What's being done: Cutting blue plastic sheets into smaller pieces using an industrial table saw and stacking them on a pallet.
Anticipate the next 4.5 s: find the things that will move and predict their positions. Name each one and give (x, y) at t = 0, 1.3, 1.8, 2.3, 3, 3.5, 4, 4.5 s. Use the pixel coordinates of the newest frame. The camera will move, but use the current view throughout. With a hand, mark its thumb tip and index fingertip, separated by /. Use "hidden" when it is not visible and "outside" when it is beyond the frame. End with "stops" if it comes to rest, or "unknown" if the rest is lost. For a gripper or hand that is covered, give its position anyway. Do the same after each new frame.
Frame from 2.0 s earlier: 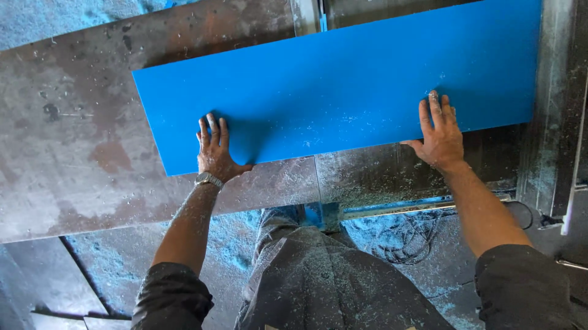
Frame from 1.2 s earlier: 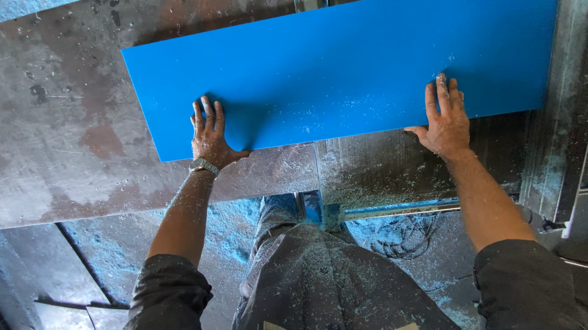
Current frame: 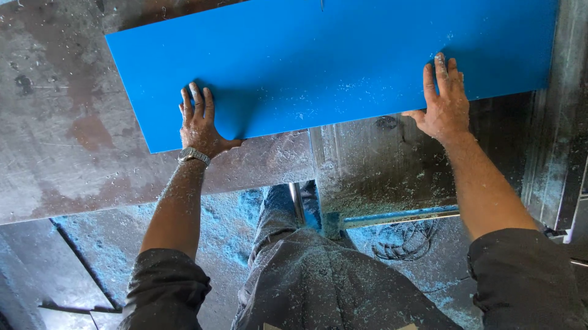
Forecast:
blue plastic sheet: (335, 62) (332, 67) (324, 73) (320, 83) (309, 89) (233, 94) (183, 76) (186, 71)
blue plastic panel: hidden hidden hidden hidden hidden (421, 68) (94, 167) (94, 167)
left hand: (243, 144)/(205, 88) (241, 143)/(202, 87) (240, 143)/(203, 85) (240, 141)/(203, 84) (241, 140)/(203, 83) (239, 140)/(202, 82) (196, 128)/(159, 84) (152, 43)/(122, 18)
right hand: (403, 114)/(430, 66) (404, 112)/(430, 63) (405, 110)/(433, 65) (405, 108)/(432, 67) (404, 106)/(432, 65) (406, 95)/(431, 52) (446, 35)/(461, 18) (379, 234)/(394, 226)

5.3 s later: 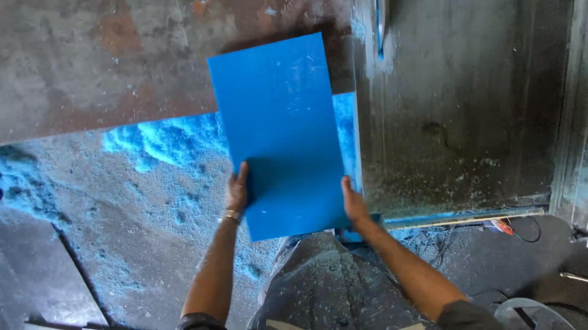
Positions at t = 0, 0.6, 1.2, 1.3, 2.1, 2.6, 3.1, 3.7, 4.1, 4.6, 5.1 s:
blue plastic sheet: (280, 138) (409, 171) (454, 145) (458, 132) (470, 97) (472, 103) (481, 107) (473, 108) (476, 109) (476, 105) (472, 110)
left hand: (244, 171)/(243, 168) (398, 209)/(407, 212) (377, 181)/(372, 177) (383, 177)/(380, 173) (395, 163)/(398, 177) (389, 167)/(372, 166) (428, 173)/(399, 155) (466, 176)/(478, 119) (469, 174)/(480, 118) (467, 175)/(479, 116) (468, 175)/(480, 128)
right hand: (347, 179)/(341, 196) (472, 244)/(460, 228) (541, 186)/(526, 178) (546, 176)/(530, 168) (534, 150)/(530, 168) (491, 165)/(502, 136) (469, 167)/(481, 128) (466, 168)/(488, 123) (468, 166)/(489, 122) (468, 166)/(489, 120) (466, 171)/(485, 128)

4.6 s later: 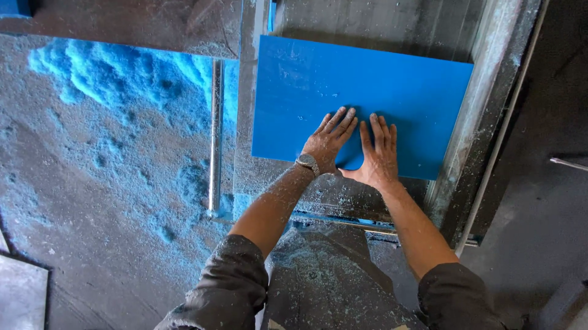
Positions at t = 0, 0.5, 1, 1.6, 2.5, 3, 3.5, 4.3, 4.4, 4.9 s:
blue plastic sheet: (358, 106) (355, 110) (357, 93) (360, 90) (367, 70) (367, 58) (368, 46) (378, 16) (380, 12) (387, 0)
left hand: (339, 178)/(355, 118) (341, 179)/(355, 131) (342, 164)/(359, 119) (342, 161)/(361, 111) (349, 127)/(364, 90) (350, 119)/(366, 81) (353, 118)/(370, 68) (359, 94)/(377, 41) (361, 90)/(379, 37) (370, 66)/(385, 21)
right hand: (341, 169)/(363, 124) (341, 174)/(361, 132) (343, 163)/(362, 120) (345, 157)/(367, 112) (346, 146)/(371, 93) (345, 137)/(374, 83) (347, 127)/(378, 70) (354, 104)/(386, 41) (356, 101)/(387, 38) (359, 86)/(390, 20)

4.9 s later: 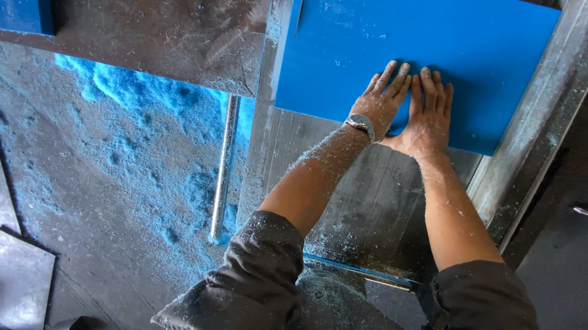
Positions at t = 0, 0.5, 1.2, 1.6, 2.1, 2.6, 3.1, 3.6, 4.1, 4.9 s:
blue plastic sheet: (413, 64) (413, 51) (411, 28) (407, 15) outside outside stops
left hand: (389, 115)/(410, 74) (389, 100)/(416, 54) (402, 62)/(423, 25) (405, 45)/(428, 3) (388, 123)/(403, 84) (301, 277)/(298, 259) (223, 299)/(220, 280) (129, 325)/(125, 311) (88, 275)/(88, 259) outside/(8, 166)
right hand: (375, 135)/(415, 76) (380, 119)/(417, 58) (387, 94)/(428, 28) (391, 75)/(431, 8) (408, 22)/outside (413, 50)/(442, 22) (318, 207)/(338, 193) (221, 242)/(229, 228) (147, 225)/(153, 219) (80, 151)/(96, 147)

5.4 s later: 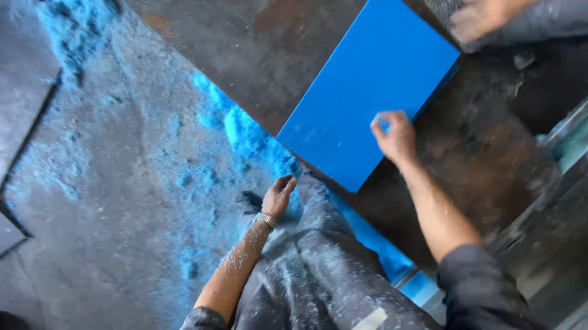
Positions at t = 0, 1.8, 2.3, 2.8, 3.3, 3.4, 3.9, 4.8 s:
blue plastic sheet: (369, 92) hidden (200, 232) outside outside outside outside outside

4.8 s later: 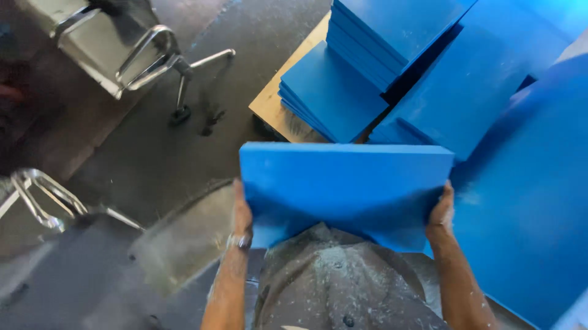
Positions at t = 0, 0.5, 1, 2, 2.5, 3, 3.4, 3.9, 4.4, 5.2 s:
blue plastic sheet: (342, 194) (313, 96) (335, 65) hidden hidden hidden hidden hidden hidden hidden
left hand: (235, 186)/(245, 185) (263, 39)/(268, 62) (293, 39)/(285, 45) unknown
right hand: (446, 181)/(433, 176) (379, 124)/(367, 124) (386, 126)/(373, 134) outside outside outside outside outside outside outside

